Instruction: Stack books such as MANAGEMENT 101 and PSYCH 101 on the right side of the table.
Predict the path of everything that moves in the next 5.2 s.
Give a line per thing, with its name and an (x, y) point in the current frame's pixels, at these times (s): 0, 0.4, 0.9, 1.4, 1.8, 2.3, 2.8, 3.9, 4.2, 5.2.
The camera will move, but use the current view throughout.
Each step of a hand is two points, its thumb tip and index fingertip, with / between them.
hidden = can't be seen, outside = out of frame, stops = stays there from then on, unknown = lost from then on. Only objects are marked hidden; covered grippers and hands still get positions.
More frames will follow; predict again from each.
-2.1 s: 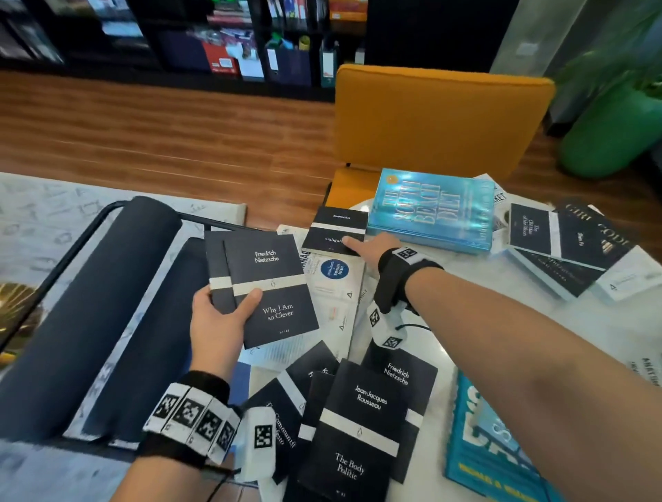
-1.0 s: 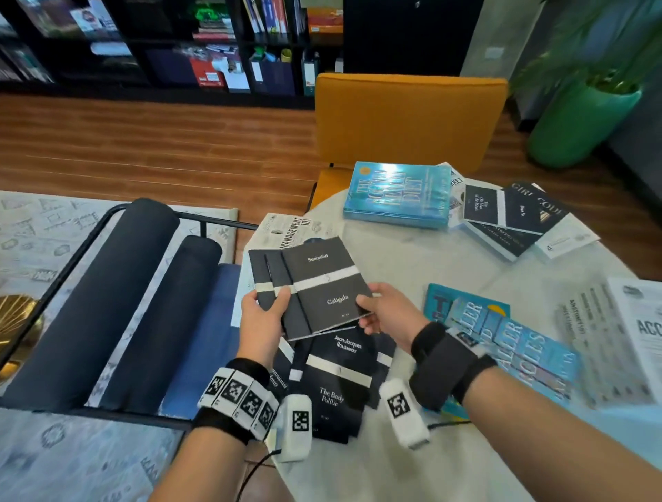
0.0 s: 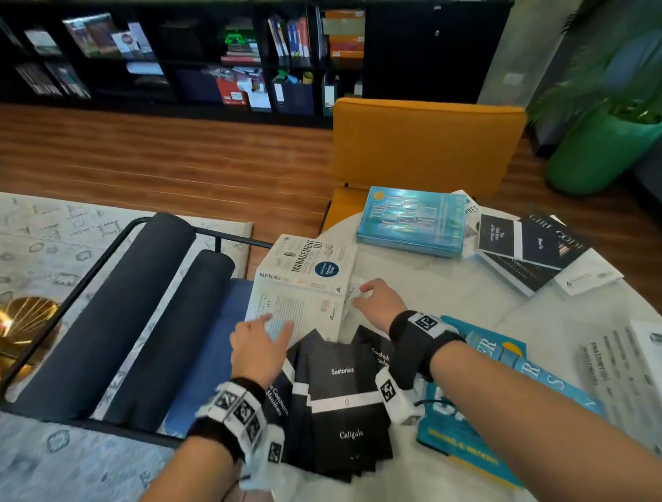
white MANAGEMENT 101 book: (309, 263) (308, 259) (309, 261) (341, 248) (492, 291) outside (661, 371) (657, 379) stops
white PSYCH 101 book: (296, 308) (296, 308) (296, 308) (296, 308) (296, 308) (296, 308) (296, 308) (296, 308) (296, 308) (325, 263)
left hand: (290, 320)/(268, 314) (272, 276)/(266, 278) (285, 237)/(275, 238) (343, 229)/(303, 187) (469, 259)/(419, 213) outside outside (542, 349)/(546, 348) (342, 293)/(339, 292) (299, 239)/(296, 253)
right hand: (355, 297)/(362, 289) (334, 305)/(338, 281) (324, 301)/(346, 266) (361, 298)/(366, 261) (577, 314)/(569, 304) outside outside (627, 388)/(605, 345) (422, 326)/(421, 313) (321, 279)/(345, 263)

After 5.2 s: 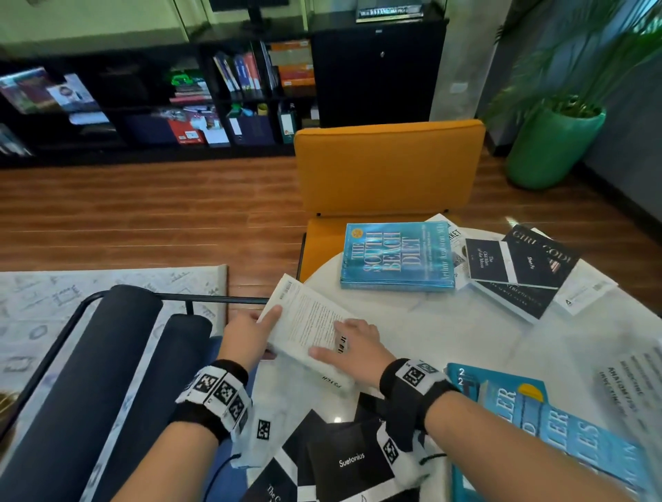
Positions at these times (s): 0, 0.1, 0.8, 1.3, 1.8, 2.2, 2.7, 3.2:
white PSYCH 101 book: (312, 329) (313, 318) (520, 361) outside outside outside outside outside
left hand: (279, 307)/(278, 321) (285, 298)/(286, 304) (478, 333)/(415, 310) outside/(614, 316) outside outside outside outside
right hand: (311, 353)/(334, 322) (309, 379)/(330, 317) (593, 355)/(565, 336) outside outside outside outside outside

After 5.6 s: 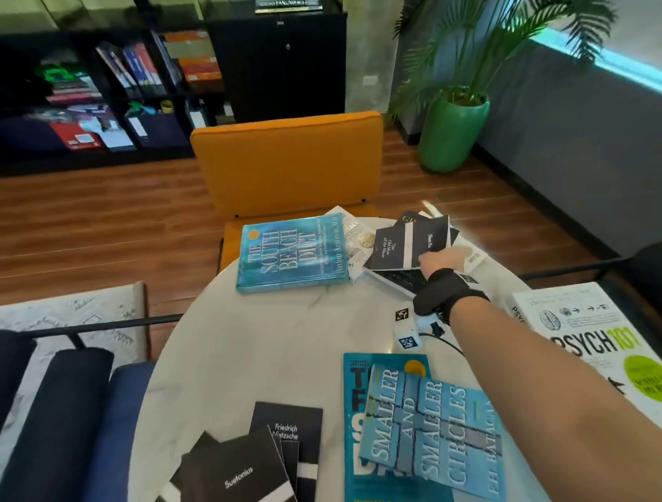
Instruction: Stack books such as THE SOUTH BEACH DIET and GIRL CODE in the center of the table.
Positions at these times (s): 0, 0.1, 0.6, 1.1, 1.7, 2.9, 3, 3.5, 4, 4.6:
shiny blue SOUTH BEACH DIET book: (293, 252) (293, 252) (293, 252) (293, 252) (293, 252) hidden hidden hidden hidden (294, 314)

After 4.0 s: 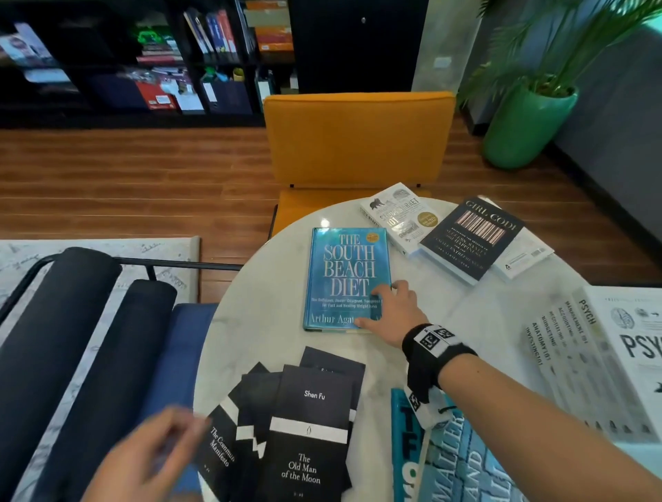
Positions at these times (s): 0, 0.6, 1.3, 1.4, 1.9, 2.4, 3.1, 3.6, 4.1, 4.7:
shiny blue SOUTH BEACH DIET book: hidden (349, 276) (355, 289) stops
teal THE FIRST 90 DAYS book: (411, 455) (411, 455) (411, 455) (411, 455) (410, 446) (404, 436) (414, 442) (386, 398) (353, 297) (345, 276)
light blue SMALLER AND SMALLER CIRCLES book: (465, 466) (465, 466) (465, 466) (465, 466) (510, 490) outside (543, 419) stops

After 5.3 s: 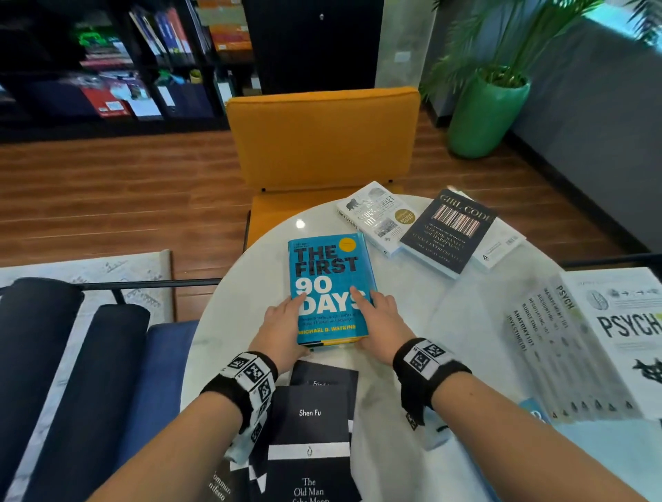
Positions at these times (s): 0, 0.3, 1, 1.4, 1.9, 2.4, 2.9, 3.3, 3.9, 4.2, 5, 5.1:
teal THE FIRST 90 DAYS book: (330, 289) (330, 289) (336, 344) stops
light blue SMALLER AND SMALLER CIRCLES book: (530, 412) (530, 412) (530, 412) (530, 412) (530, 412) (530, 412) (530, 412) (530, 412) outside outside (512, 472) (486, 437)
black GIRL CODE book: (448, 232) (448, 232) (447, 230) (399, 219) (334, 285) (326, 288) (327, 287) (330, 289) (333, 336) stops
left hand: (312, 350)/(301, 291) (314, 350)/(300, 291) (327, 313)/(331, 308) (334, 262)/(328, 259) (319, 319)/(308, 299) (314, 350)/(295, 293) (313, 343)/(298, 290) (320, 346)/(294, 294) (491, 485)/(466, 457) outside/(491, 463) (434, 430)/(405, 388) (419, 406)/(388, 364)
right hand: (356, 332)/(355, 283) (358, 333)/(354, 284) (450, 250)/(454, 257) (423, 247)/(424, 235) (362, 306)/(358, 301) (349, 333)/(349, 290) (356, 329)/(349, 289) (371, 333)/(363, 289) (517, 431)/(507, 425) (563, 483)/(566, 459) (474, 430)/(462, 412) (449, 394)/(435, 390)

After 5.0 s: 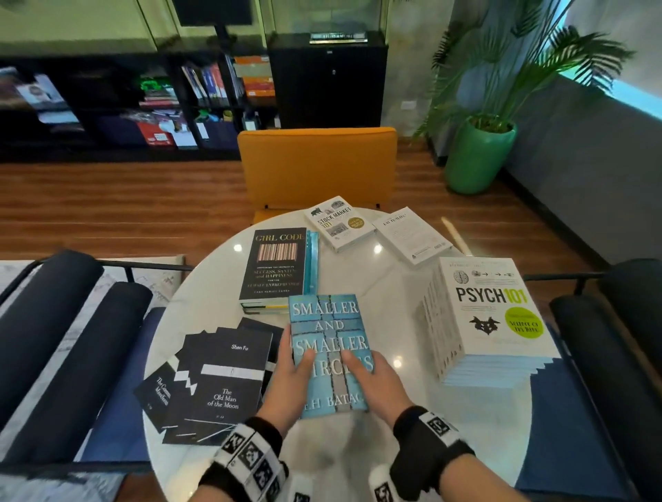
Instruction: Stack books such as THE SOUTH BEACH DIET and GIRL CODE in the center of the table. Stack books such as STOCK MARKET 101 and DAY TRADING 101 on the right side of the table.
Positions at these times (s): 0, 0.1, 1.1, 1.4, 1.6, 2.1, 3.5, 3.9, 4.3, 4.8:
black Shen Fu booklet: (232, 373) (232, 373) (232, 373) (232, 373) (232, 373) (232, 373) (243, 372) (251, 384) (273, 383) (273, 377)
light blue SMALLER AND SMALLER CIRCLES book: (330, 352) (311, 323) (267, 252) (267, 251) (267, 252) (265, 256) (272, 262) stops
pile of black booklets with white bands: (212, 381) (212, 381) (212, 381) (212, 381) (212, 381) (212, 381) (224, 380) (237, 384) (259, 367) (267, 351)
left hand: (313, 351)/(299, 322) (302, 330)/(286, 300) (266, 278)/(261, 256) (270, 285)/(254, 256) (261, 302)/(252, 255) (258, 306)/(247, 261) (211, 381)/(177, 360) (239, 401)/(224, 381) (259, 404)/(243, 358) (271, 372)/(250, 314)
right hand: (341, 353)/(349, 354) (324, 324)/(324, 329) (296, 262)/(299, 265) (286, 267)/(301, 248) (274, 299)/(294, 255) (283, 295)/(290, 255) (223, 384)/(272, 358) (232, 400)/(277, 374) (270, 396)/(290, 349) (280, 340)/(309, 300)

